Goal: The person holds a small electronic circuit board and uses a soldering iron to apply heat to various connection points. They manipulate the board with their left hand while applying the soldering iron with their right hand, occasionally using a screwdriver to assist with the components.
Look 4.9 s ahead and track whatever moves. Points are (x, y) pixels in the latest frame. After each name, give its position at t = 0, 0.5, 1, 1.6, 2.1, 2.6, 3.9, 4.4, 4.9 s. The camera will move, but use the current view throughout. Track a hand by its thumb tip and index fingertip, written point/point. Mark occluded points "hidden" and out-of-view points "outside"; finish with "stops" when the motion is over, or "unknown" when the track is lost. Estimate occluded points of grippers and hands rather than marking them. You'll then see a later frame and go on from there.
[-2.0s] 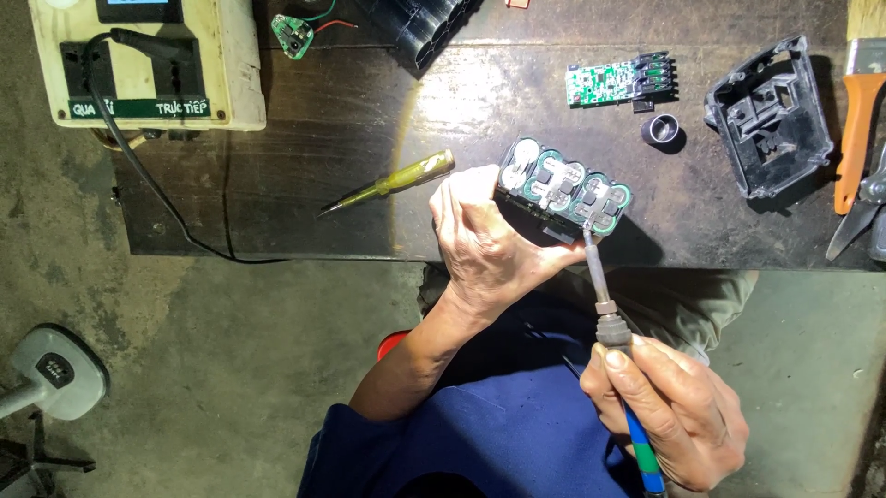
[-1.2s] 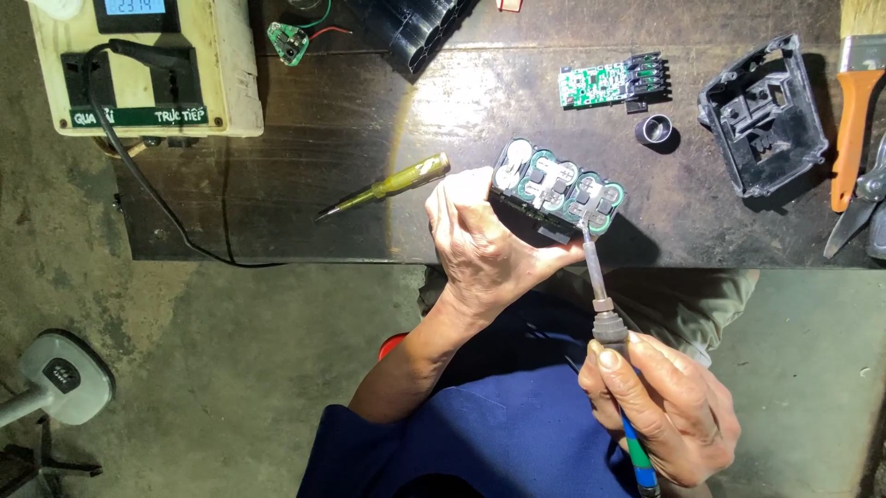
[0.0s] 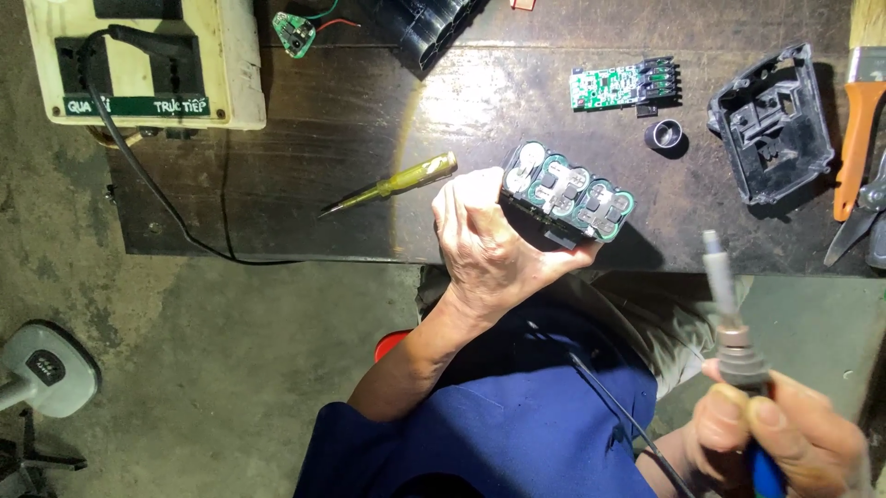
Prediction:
battery pack with green circuit board: (566, 196) (564, 195) (563, 196) (563, 196) (582, 211) (589, 214) (569, 208) (567, 210) (568, 216)
soldering iron with blue and green handle: (748, 387) (670, 355) (677, 348) (731, 370) (750, 379) (767, 395) (693, 356) (693, 342) (692, 371)
left hand: (601, 222)/(496, 174) (587, 229)/(497, 167) (587, 229)/(501, 169) (577, 238)/(505, 158) (621, 248)/(524, 177) (596, 266)/(536, 163) (589, 259)/(514, 172) (588, 258)/(515, 178) (625, 269)/(518, 201)
right hand: (747, 402)/(728, 373) (654, 348)/(683, 359) (664, 331)/(686, 348) (741, 372)/(752, 378) (758, 379)/(776, 381) (776, 395)/(788, 393) (689, 348)/(703, 345) (689, 334)/(708, 332) (687, 362)/(716, 374)

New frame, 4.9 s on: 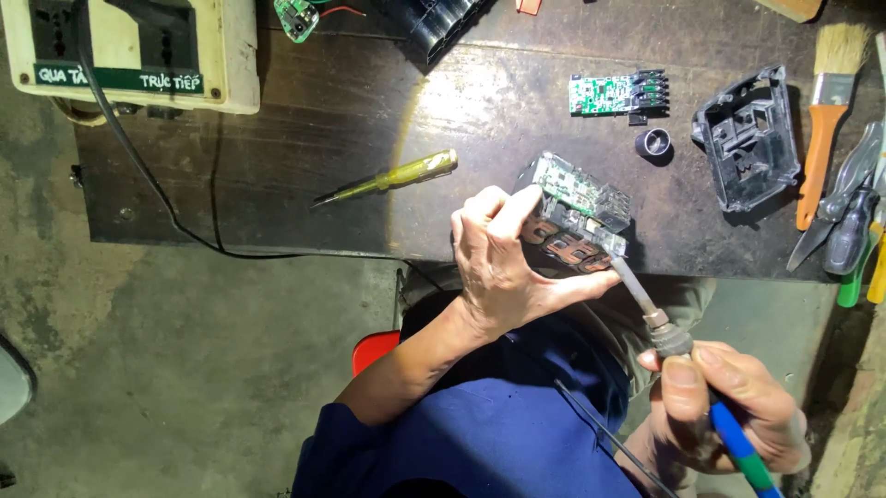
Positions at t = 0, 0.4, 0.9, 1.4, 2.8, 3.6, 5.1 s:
soldering iron with blue and green handle: (685, 362) (666, 354) (665, 351) (665, 352) (670, 354) (694, 368) (694, 359)
left hand: (622, 265)/(527, 195) (631, 270)/(530, 194) (629, 269)/(530, 199) (631, 270)/(531, 200) (624, 268)/(529, 199) (605, 264)/(544, 217) (593, 250)/(548, 221)
right hand: (681, 353)/(707, 365) (660, 345)/(681, 354) (658, 341)/(675, 351) (657, 342)/(674, 351) (678, 332)/(686, 342) (657, 340)/(686, 340) (659, 352)/(682, 370)

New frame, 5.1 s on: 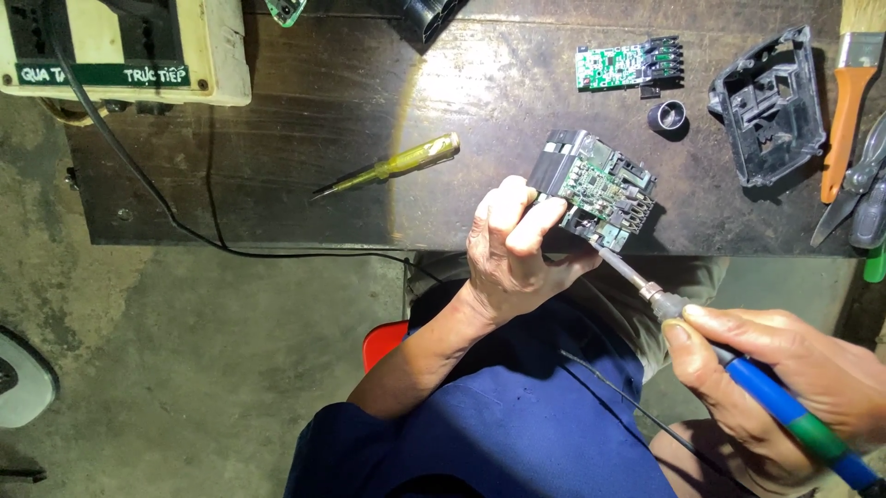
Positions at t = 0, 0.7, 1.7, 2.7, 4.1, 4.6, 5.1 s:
battery pack with green circuit board: (592, 190) (590, 186) (590, 182) (595, 177) (561, 188) (559, 188) (542, 194)
soldering iron with blue and green handle: (709, 343) (673, 356) (829, 376) (719, 242) (657, 267) (678, 283) (668, 302)
left hand: (600, 233)/(552, 205) (609, 247)/(544, 193) (624, 235)/(530, 174) (557, 233)/(512, 148) (537, 242)/(539, 123) (548, 241)/(529, 126) (534, 242)/(504, 149)
right hand: (672, 337)/(696, 355) (655, 378)/(671, 329) (752, 388)/(743, 417) (619, 255)/(717, 246) (674, 259)/(629, 270) (696, 267)/(685, 271) (649, 289)/(671, 295)

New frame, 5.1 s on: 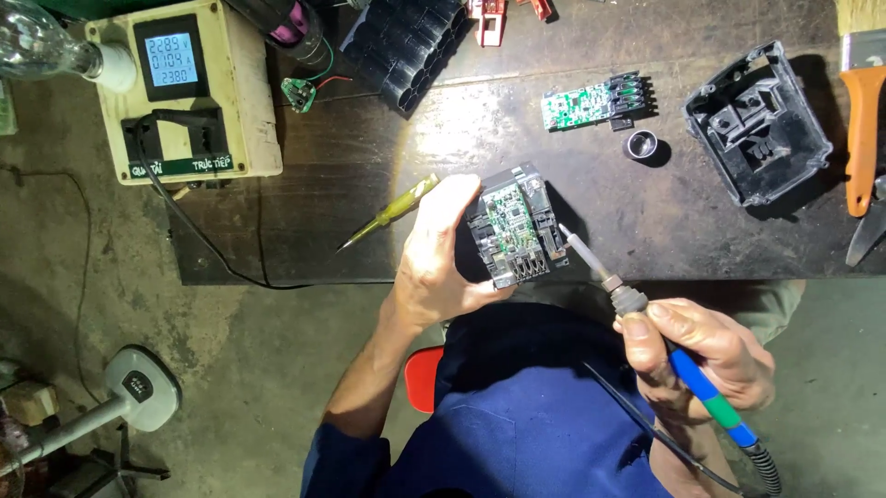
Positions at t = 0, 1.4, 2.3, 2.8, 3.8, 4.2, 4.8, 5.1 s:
battery pack with green circuit board: (515, 227) (525, 240) (472, 235) stops
soldering iron with blue and green handle: (652, 328) (626, 352) (641, 337) (604, 322) (589, 320) stops
left hand: (518, 271)/(471, 191) (521, 277)/(488, 214) (412, 262)/(480, 181) (413, 262)/(479, 180) (419, 262)/(477, 181) (421, 263)/(478, 181) stops
right hand: (631, 315)/(656, 321) (599, 344)/(630, 342) (624, 342)/(650, 325) (571, 323)/(605, 316) (558, 320)/(586, 315) (560, 320)/(589, 316) stops

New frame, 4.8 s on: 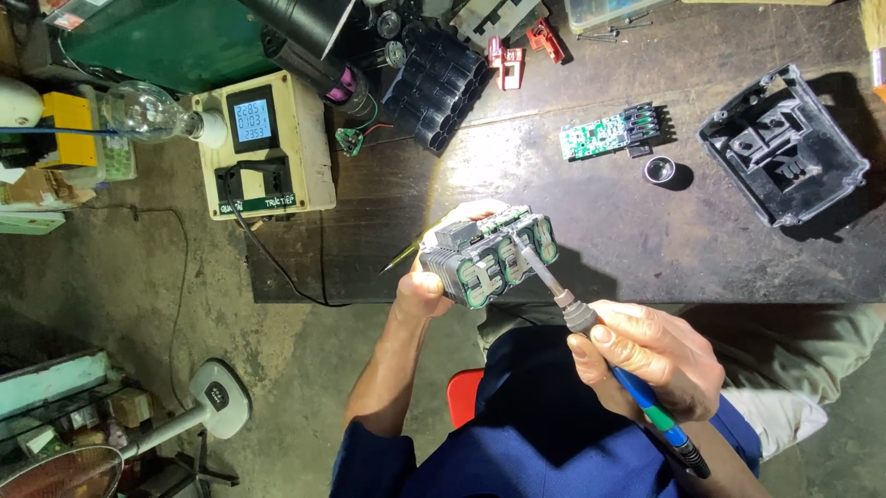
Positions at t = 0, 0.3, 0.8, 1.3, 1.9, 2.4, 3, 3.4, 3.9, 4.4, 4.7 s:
battery pack with green circuit board: (489, 256) (490, 257) (490, 254) (492, 258) (528, 266) (527, 269) (528, 270) (529, 270) (530, 267) (537, 264) (539, 263)
soldering iron with blue and green handle: (599, 342) (600, 338) (600, 341) (604, 342) (653, 362) (652, 367) (648, 366) (650, 363) (660, 357) (678, 361) (683, 354)
left hand: (443, 284)/(495, 211) (444, 286)/(495, 210) (445, 286)/(495, 207) (464, 286)/(497, 209) (534, 313)/(491, 231) (541, 314)/(491, 252) (544, 322)/(491, 254) (542, 317)/(490, 254) (543, 320)/(490, 251) (549, 323)/(495, 243) (550, 313)/(495, 242)
right hand: (572, 339)/(595, 336) (574, 336)/(597, 333) (577, 340)/(600, 336) (581, 339)/(604, 336) (641, 336)/(639, 336) (623, 346)/(648, 360) (620, 352)/(645, 355) (626, 344)/(650, 349) (633, 338)/(658, 335) (638, 336)/(665, 328) (655, 320)/(651, 337)

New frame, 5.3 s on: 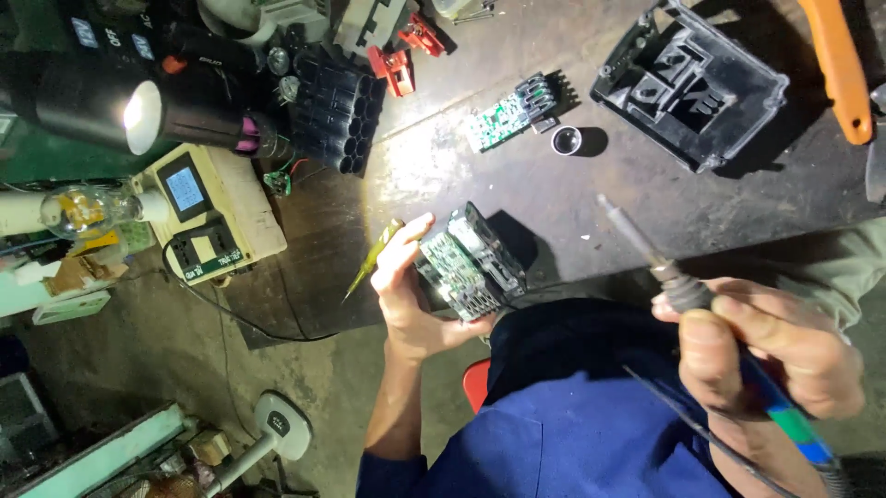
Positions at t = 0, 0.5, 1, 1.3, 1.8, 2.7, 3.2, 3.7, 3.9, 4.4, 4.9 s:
battery pack with green circuit board: (469, 264) (471, 254) (465, 253) (458, 255) (455, 259) (460, 249) (453, 247) (449, 256) (450, 254) (426, 255) (424, 272)
soldering iron with blue and green handle: (706, 318) (693, 269) (704, 247) (679, 269) (655, 290) (705, 340) (693, 351) (664, 346) (645, 349) (597, 365) (548, 392)
yellow tester screwdriver: (372, 257) (372, 257) (372, 257) (372, 257) (372, 257) (370, 238) (365, 257) stops
left hand: (495, 313)/(417, 251) (495, 293)/(423, 217) (488, 304)/(420, 210) (478, 304)/(414, 219) (470, 307)/(405, 223) (424, 271)/(411, 205) (495, 287)/(400, 268) (474, 303)/(410, 212) (470, 298)/(415, 210) (455, 295)/(367, 219) (463, 298)/(367, 260)
right hand: (701, 301)/(669, 303) (696, 242)/(655, 258) (697, 244)/(712, 237) (671, 249)/(685, 258) (640, 280)/(673, 283) (695, 332)/(732, 334) (680, 327)/(699, 341) (650, 328)/(652, 336) (648, 318)/(665, 301) (586, 365)/(601, 357) (531, 400)/(542, 377)

